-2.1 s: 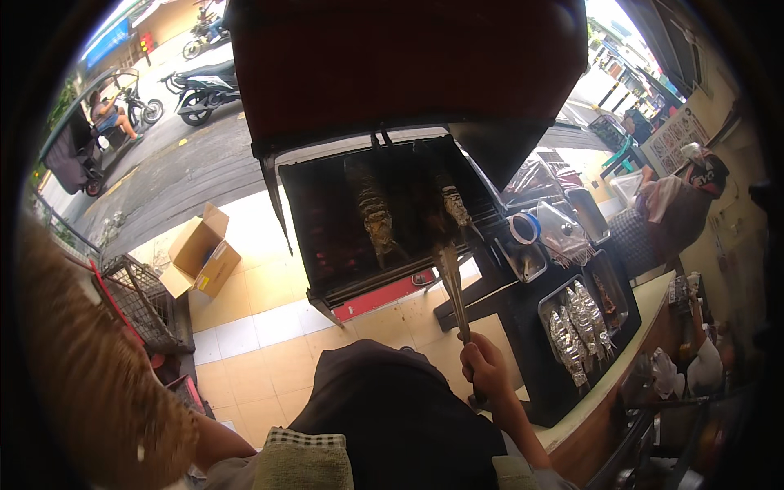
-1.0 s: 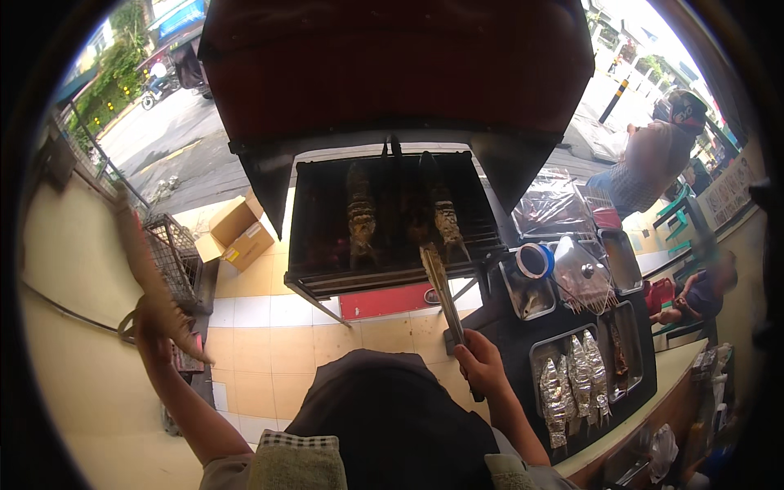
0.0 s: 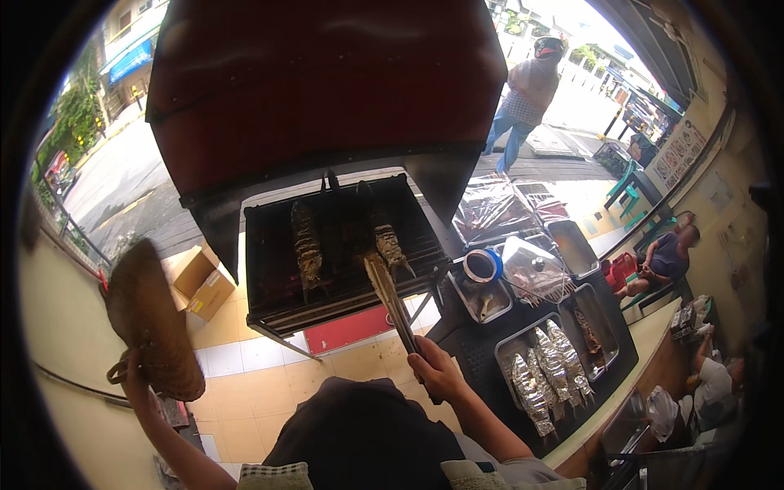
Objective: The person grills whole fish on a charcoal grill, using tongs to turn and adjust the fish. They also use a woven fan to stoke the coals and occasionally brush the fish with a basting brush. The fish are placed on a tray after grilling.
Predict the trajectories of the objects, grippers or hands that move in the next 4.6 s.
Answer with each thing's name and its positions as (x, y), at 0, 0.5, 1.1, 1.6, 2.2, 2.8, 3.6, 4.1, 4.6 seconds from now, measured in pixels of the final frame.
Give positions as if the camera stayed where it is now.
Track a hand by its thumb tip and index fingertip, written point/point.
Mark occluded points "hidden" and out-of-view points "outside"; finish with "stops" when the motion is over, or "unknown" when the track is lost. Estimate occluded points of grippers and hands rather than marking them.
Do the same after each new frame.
woven hand fan: (149, 321) (155, 313) (137, 343) (147, 365) (110, 349) hidden (139, 374) (241, 424) (260, 441)
metal tongs: (396, 312) (393, 317) (387, 315) (386, 321) (386, 322) (382, 319) (373, 323) (331, 337) (307, 320)
left hand: (128, 359)/(131, 359) (124, 349)/(121, 345) (123, 357)/(125, 350) (115, 365)/(116, 356) (94, 406)/(95, 388) (85, 412)/(86, 397) (118, 395)/(120, 382) (241, 432)/(238, 433) (258, 451)/(252, 452)
right hand: (410, 357)/(409, 347) (410, 360)/(406, 357) (409, 362)/(411, 358) (407, 363)/(409, 359) (403, 363)/(406, 358) (397, 361)/(399, 354) (391, 362)/(395, 356) (341, 347)/(347, 362) (309, 321)/(313, 333)

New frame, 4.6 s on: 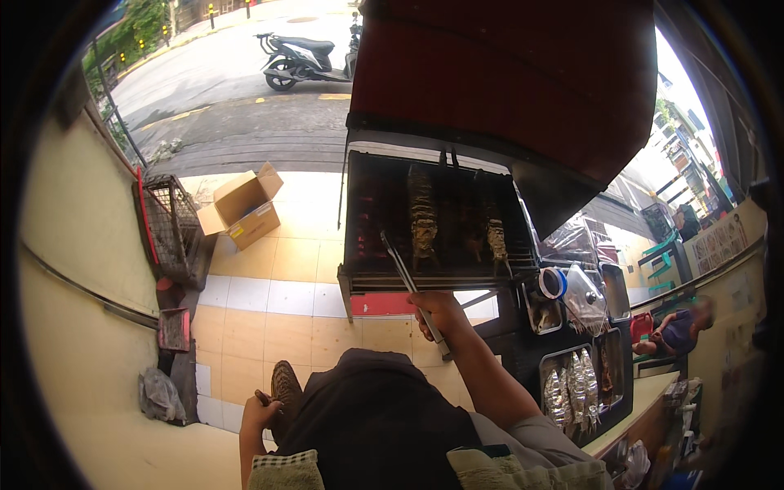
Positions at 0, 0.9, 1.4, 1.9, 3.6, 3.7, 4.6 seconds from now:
woven hand fan: (284, 394) (386, 345) (470, 353) (512, 359) (478, 478) (478, 476) (506, 424)
metal tongs: (410, 288) (596, 410) (612, 467) (614, 465) outside outside outside
dark grilled meat piece: hidden (633, 351) (643, 461) (625, 467) hidden hidden (614, 474)
left hand: (280, 405)/(270, 403) (362, 344)/(358, 337) (448, 356)/(448, 341) (506, 360)/(505, 347) outside outside (509, 485)/(500, 485)
right hand: (415, 290)/(410, 302) (591, 429)/(580, 419) (612, 465)/(604, 468) (616, 462)/(609, 461) outside outside outside

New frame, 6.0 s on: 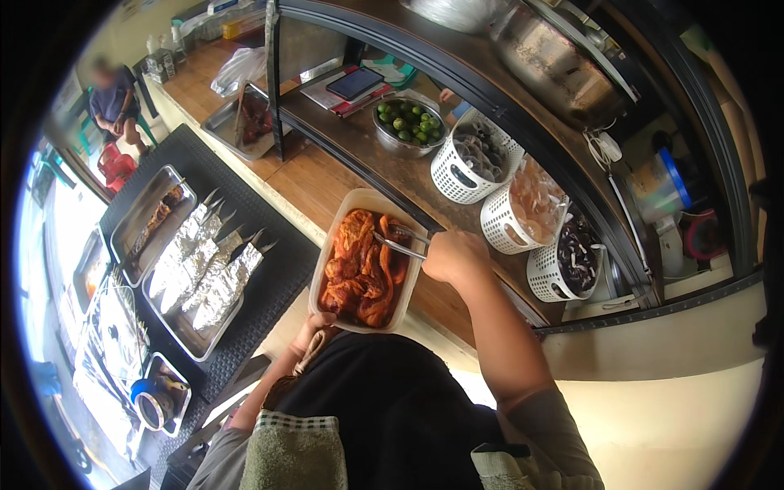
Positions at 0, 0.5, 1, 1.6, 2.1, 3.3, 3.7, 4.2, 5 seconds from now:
woven hand fan: (289, 380) (290, 381) (290, 380) (290, 380) (288, 380) (302, 381) (331, 419) outside outside
metal tongs: (410, 245) (434, 261) (409, 284) (408, 280) (394, 269) (472, 235) (455, 217) (281, 394) outside
plastic tub of marinated meat: (365, 263) (366, 262) (366, 261) (367, 261) (367, 260) (368, 237) (373, 234) (373, 234) hidden
raw red marinated meat slab: (386, 255) (386, 255) (386, 255) (379, 248) (378, 251) (399, 206) (386, 217) outside outside
left hand: (333, 318)/(348, 308) (332, 317)/(336, 301) (333, 314)/(341, 301) (331, 313)/(339, 301) (332, 311)/(335, 297) (326, 253)/(329, 268) (342, 304)/(337, 309) (329, 479)/(373, 474) outside
right hand: (444, 260)/(444, 259) (468, 291)/(476, 288) (429, 311)/(451, 308) (417, 297)/(425, 313) (410, 298)/(425, 297) (503, 292)/(507, 284) (500, 268)/(499, 259) (389, 422)/(343, 382) outside

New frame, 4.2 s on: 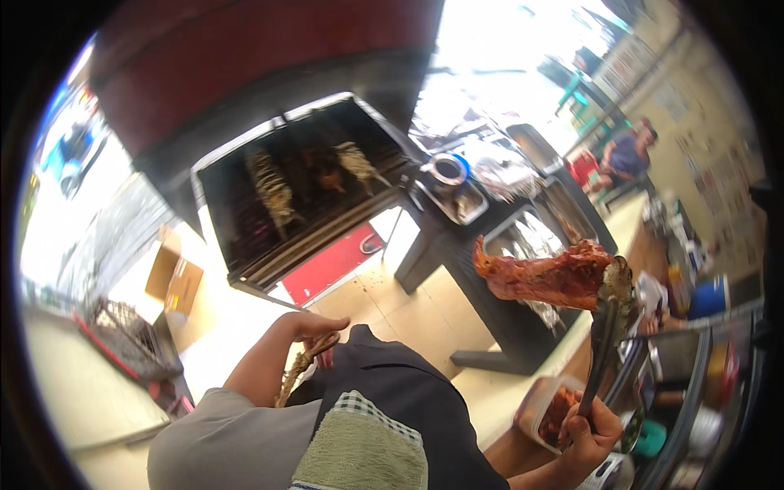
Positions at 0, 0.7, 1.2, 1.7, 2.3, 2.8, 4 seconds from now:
woven hand fan: (298, 370) (213, 393) outside outside (123, 486) (101, 446) (101, 445)
metal tongs: (603, 349) (275, 150) (261, 180) (299, 234) (315, 233) (291, 240) (239, 179)
raw red marinated meat slab: (545, 274) (224, 210) (243, 226) (232, 228) (240, 220) (239, 218) (235, 212)
left hand: (343, 315)/(325, 359) (175, 377)/(173, 379) (133, 481)/(138, 463) outside/(125, 484) (101, 434)/(97, 425) (98, 416)/(93, 405) (107, 416)/(104, 398)
right hand: (574, 412)/(577, 386) (298, 157)/(300, 139) (272, 178)/(282, 169) (313, 229)/(322, 251) (329, 241)/(337, 252) (317, 257)/(329, 251) (251, 186)/(252, 159)

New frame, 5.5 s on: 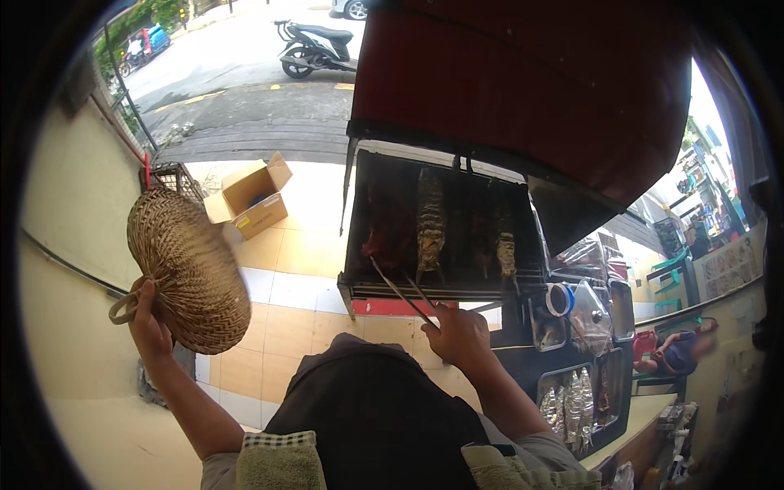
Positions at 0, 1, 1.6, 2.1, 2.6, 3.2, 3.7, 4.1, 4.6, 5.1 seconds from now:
woven hand fan: (187, 269) (212, 296) (435, 321) (567, 378) (581, 388) (552, 454) (509, 464) (521, 463) (536, 439) (552, 391)
metal tongs: (407, 296) (413, 239) (533, 409) (556, 364) (548, 385) stops
left hand: (140, 286)/(150, 273) (170, 316)/(162, 281) (383, 344)/(402, 317) (531, 396)/(551, 377) (567, 377)/(583, 370) (540, 435)/(553, 443) (493, 451)/(506, 461) (506, 443)/(519, 452) (511, 431)/(527, 433) (539, 384)/(538, 376)
right hand: (424, 328)/(440, 320) (412, 262)/(426, 265) (508, 420)/(519, 422) (533, 388)/(548, 380) (502, 459)/(489, 453) outside outside outside outside (497, 425)/(498, 425)

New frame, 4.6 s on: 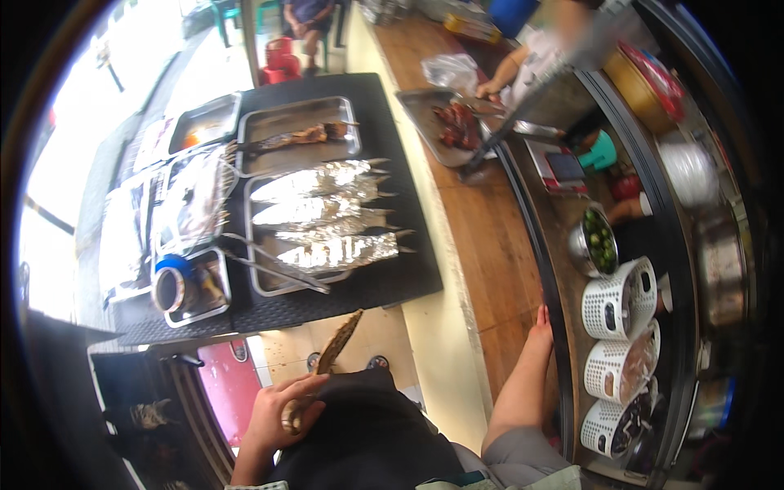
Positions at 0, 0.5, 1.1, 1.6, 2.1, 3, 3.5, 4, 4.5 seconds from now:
woven hand fan: (338, 343) (253, 358) outside outside outside hidden hidden hidden hidden
metal tongs: (276, 263) (276, 263) (267, 264) (266, 254) (254, 304) (237, 403) (215, 420) (202, 420) (200, 396)
plastic tub of marinated meat: (537, 320) (528, 348) hidden hidden hidden hidden hidden hidden hidden
left hand: (323, 409)/(325, 379) (245, 405)/(241, 375) outside outside outside outside unknown
right hand: (564, 309)/(556, 304) (335, 356)/(337, 349) (300, 301)/(295, 283) (288, 271)/(286, 252) (259, 325)/(258, 321) (258, 422)/(263, 431) (233, 427)/(246, 435) (232, 432)/(227, 421) (227, 408)/(218, 399)

